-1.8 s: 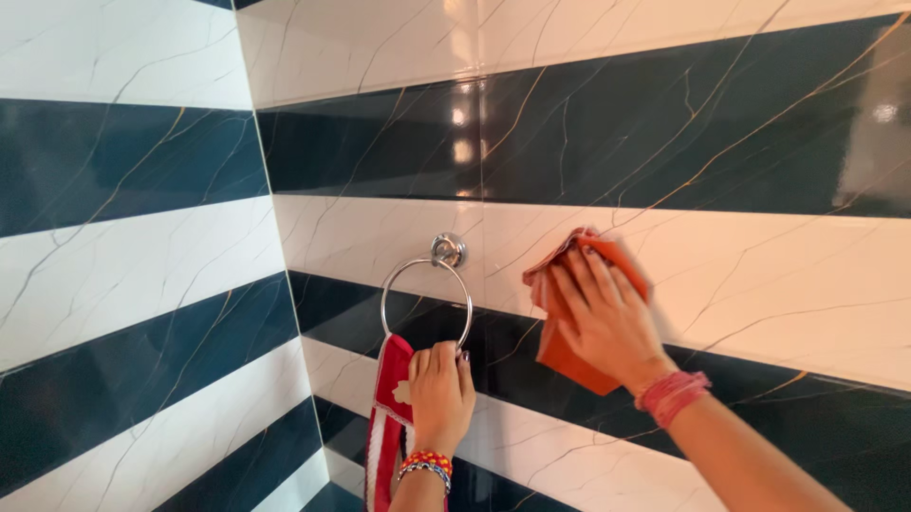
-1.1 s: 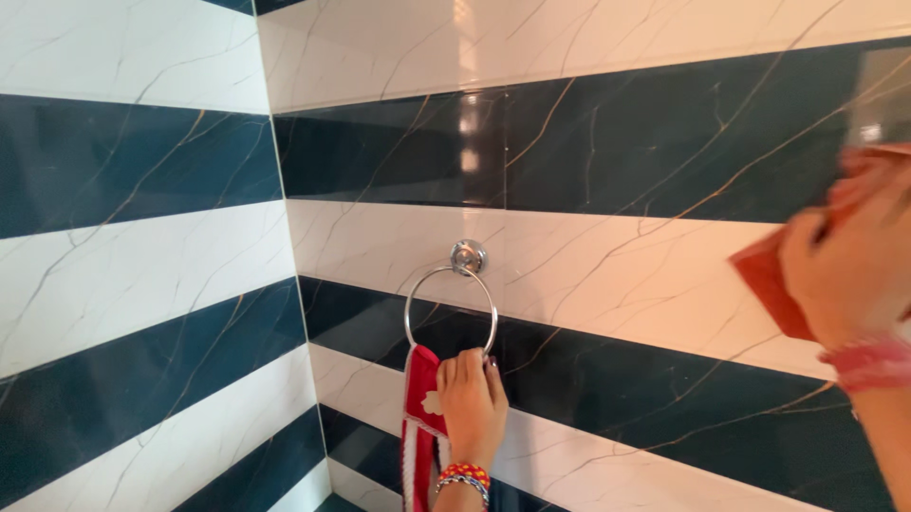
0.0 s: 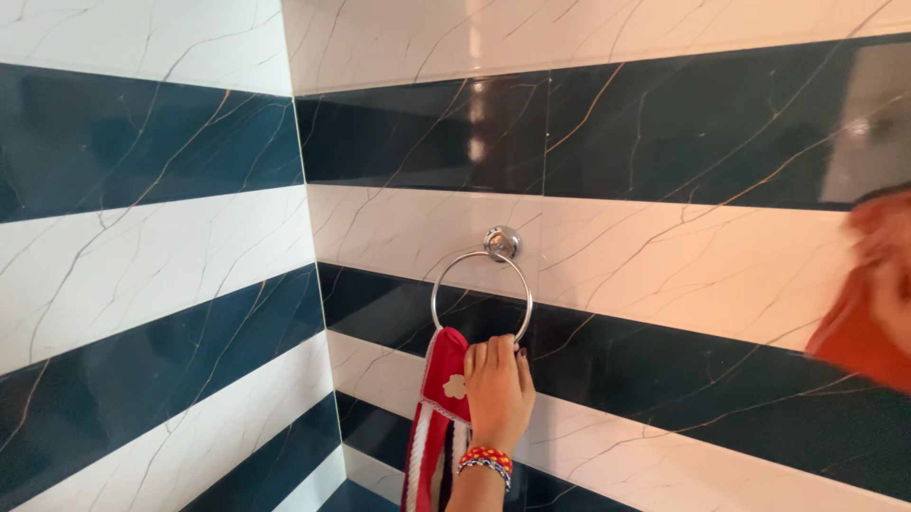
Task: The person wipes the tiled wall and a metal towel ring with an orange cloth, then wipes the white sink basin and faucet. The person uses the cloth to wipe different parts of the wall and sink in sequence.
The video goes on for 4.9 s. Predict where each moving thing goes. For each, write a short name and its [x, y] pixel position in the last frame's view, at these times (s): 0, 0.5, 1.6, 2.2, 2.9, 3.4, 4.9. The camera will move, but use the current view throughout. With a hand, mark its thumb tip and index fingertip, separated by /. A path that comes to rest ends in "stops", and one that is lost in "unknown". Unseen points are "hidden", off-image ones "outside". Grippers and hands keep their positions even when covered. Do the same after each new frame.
orange cloth: [868, 299] [641, 189] [670, 130] [513, 195] [492, 131] [467, 201] [391, 140]
metal towel ring: [481, 302] [481, 301] [477, 309] [486, 308] [487, 298] [489, 306] [497, 277]
red striped hand towel: [441, 412] [438, 404] [446, 395] [446, 389] [456, 374] [446, 389] hidden
left hand: [520, 353]/[514, 345] [515, 354]/[512, 343] [510, 361]/[506, 345] [513, 365]/[512, 347] [525, 349]/[514, 335] [524, 359]/[514, 345] [466, 272]/[473, 276]
right hand: [845, 283]/[842, 238] [602, 186]/[614, 143] [664, 108]/[682, 64] [486, 211]/[469, 180] [460, 137]/[453, 102] [450, 215]/[437, 195] [367, 148]/[359, 124]

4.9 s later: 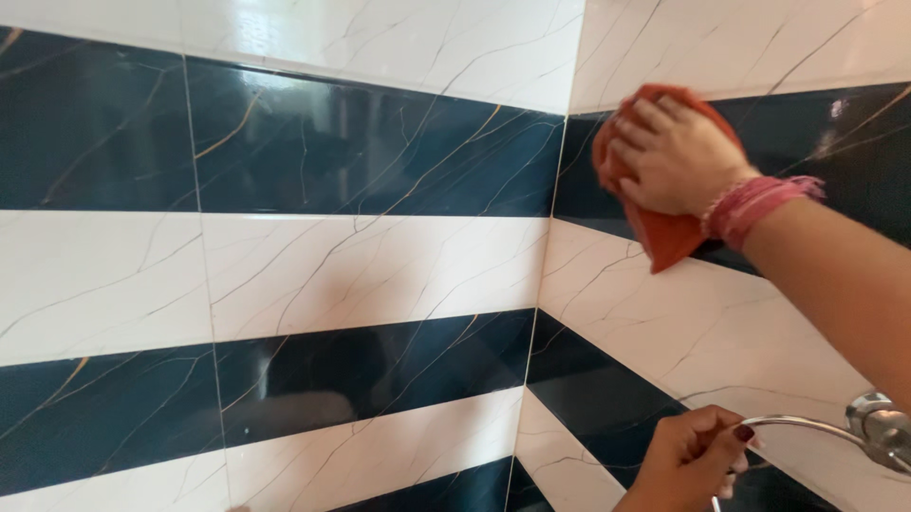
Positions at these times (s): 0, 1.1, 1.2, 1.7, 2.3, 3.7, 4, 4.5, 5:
orange cloth: [665, 174] [607, 167] [593, 235] [612, 296] [885, 251] outside outside outside outside
metal towel ring: [811, 476] [852, 486] [855, 487] outside outside outside outside outside outside
right hand: [622, 180]/[620, 141] [592, 189]/[582, 160] [578, 246]/[569, 214] [594, 315]/[574, 287] [852, 185]/[863, 150] [876, 479]/[779, 394] [819, 474]/[732, 419] [876, 499]/[842, 424] [849, 481]/[780, 435]

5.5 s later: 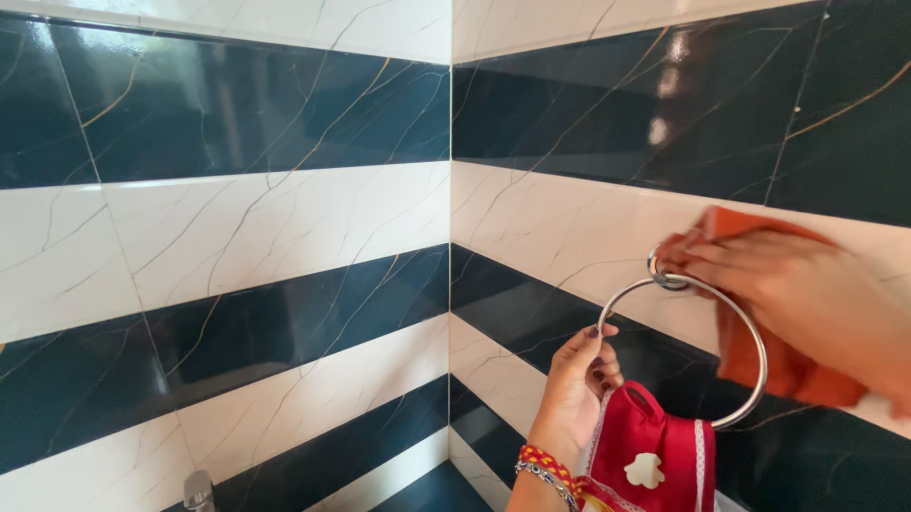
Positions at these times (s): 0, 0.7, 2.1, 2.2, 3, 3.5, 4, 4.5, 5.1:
orange cloth: [762, 306] [720, 293] [766, 356] [779, 375] [681, 273] [730, 321] [796, 416] [641, 309] [535, 311]
metal towel ring: [682, 351] [681, 361] [695, 366] [698, 370] [696, 363] [688, 371] [697, 371] [701, 377] [680, 365]
red striped hand towel: [649, 462] [654, 473] [660, 474] [662, 475] [686, 477] [660, 476] [654, 481] [656, 467] [656, 467]
left hand: [597, 331]/[611, 336] [600, 333]/[611, 343] [606, 341]/[619, 353] [605, 342]/[618, 354] [608, 345]/[619, 351] [600, 344]/[612, 356] [608, 348]/[621, 347] [631, 362]/[641, 326] [518, 295]/[487, 278]
right hand: [729, 290]/[687, 257] [708, 286]/[732, 273] [759, 336]/[795, 315] [771, 365]/[817, 353] [661, 282]/[690, 263] [729, 302]/[736, 297] [835, 406]/[838, 393] [690, 347]/[676, 305] [737, 358]/[761, 331]

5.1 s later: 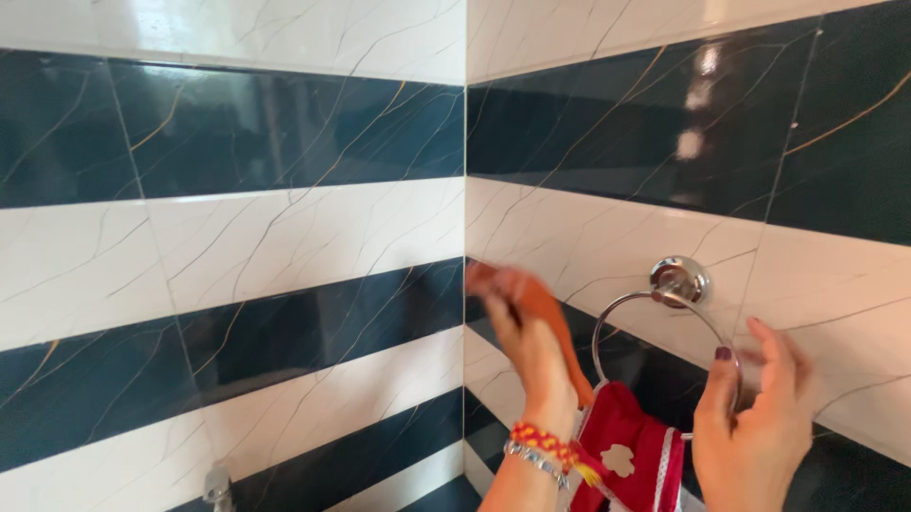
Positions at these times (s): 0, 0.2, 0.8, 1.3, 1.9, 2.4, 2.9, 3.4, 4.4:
orange cloth: [538, 316] [682, 351] [657, 384] [649, 395] [697, 281] [616, 358] [665, 295] [617, 380] [600, 354]
metal towel ring: [666, 363] [670, 344] [665, 343] [669, 343] [677, 344] [681, 337] [686, 353] [687, 347] [669, 348]
left hand: [522, 301]/[495, 286] [648, 283]/[644, 258] [652, 350]/[636, 319] [637, 351]/[622, 346] [681, 279]/[671, 255] [584, 283]/[605, 299] [673, 249]/[662, 271] [567, 313]/[593, 317] [570, 276]/[591, 300]
right hand: [719, 356]/[741, 331] [732, 350]/[718, 340] [728, 350]/[709, 338] [732, 351]/[714, 339] [729, 350]/[710, 335] [733, 348]/[708, 332] [737, 356]/[707, 343] [735, 357]/[705, 351] [717, 358]/[691, 355]

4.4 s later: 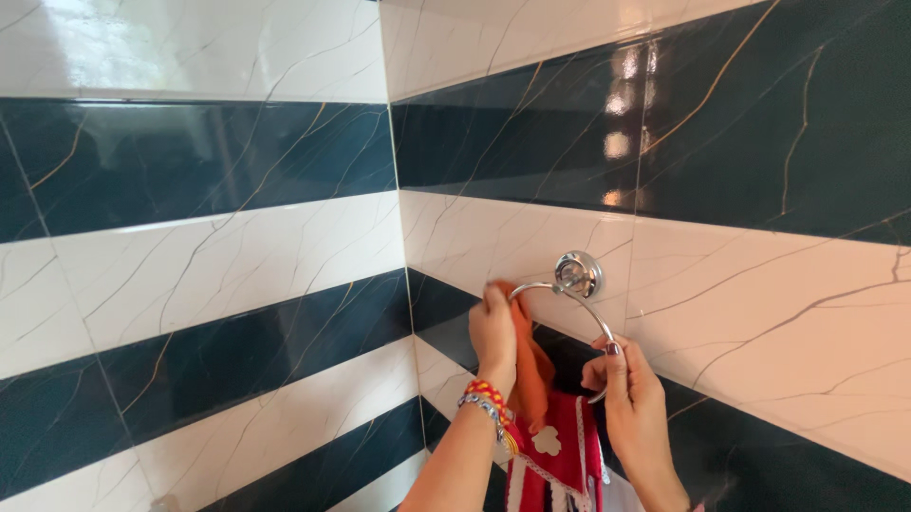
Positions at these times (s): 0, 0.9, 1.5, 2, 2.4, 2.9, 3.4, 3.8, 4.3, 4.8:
orange cloth: [527, 356] [543, 306] [524, 378] [558, 305] [527, 349] [496, 348] [578, 172] [846, 194] [623, 137] outside
metal towel ring: [561, 344] [556, 350] [553, 342] [561, 338] [565, 331] [555, 328] [538, 331] stops
left hand: [494, 285]/[518, 306] [546, 268]/[542, 280] [485, 313]/[507, 315] [567, 256]/[558, 269] [502, 273]/[521, 293] [433, 316]/[459, 300] [581, 156]/[583, 125] [902, 252]/outside [682, 93]/[651, 49] outside
right hand: [614, 350]/[595, 350] [606, 358]/[588, 355] [606, 352]/[589, 353] [609, 354]/[594, 350] [614, 351]/[600, 345] [611, 354]/[598, 335] [717, 375]/[723, 344] [841, 402]/[828, 370] outside outside

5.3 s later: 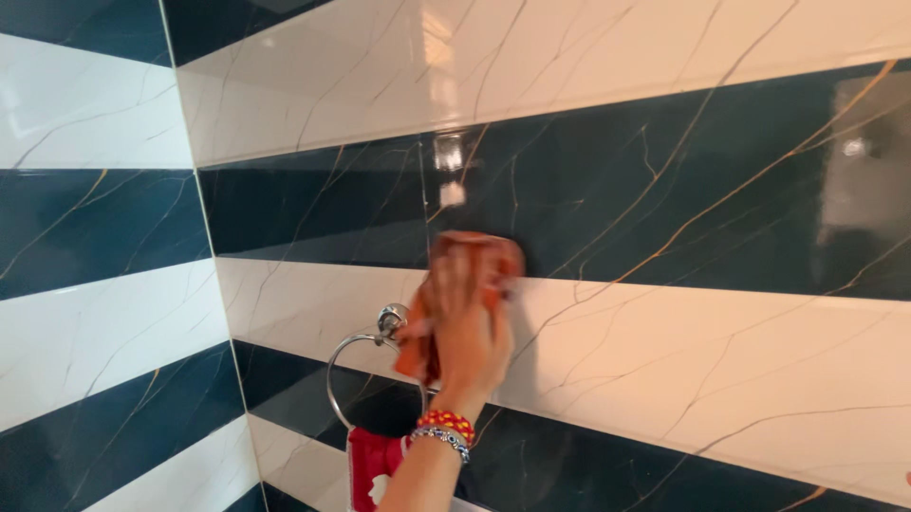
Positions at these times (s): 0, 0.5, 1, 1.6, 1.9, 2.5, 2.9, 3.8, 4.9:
orange cloth: [458, 299] [683, 428] [694, 478] outside [788, 394] outside [787, 467] outside outside
left hand: [507, 298]/[486, 251] [764, 496]/[782, 433] [651, 432]/[684, 385] [494, 485]/[495, 439] [462, 511]/[461, 462] outside/[460, 484] outside/[495, 476] outside outside
right hand: [862, 439]/[881, 400] [805, 459]/[873, 408] [636, 423]/[729, 401] [767, 502]/[877, 467] [760, 377]/[869, 343] outside/[726, 471] [780, 458]/[792, 458] outside/[479, 483] outside/[602, 487]

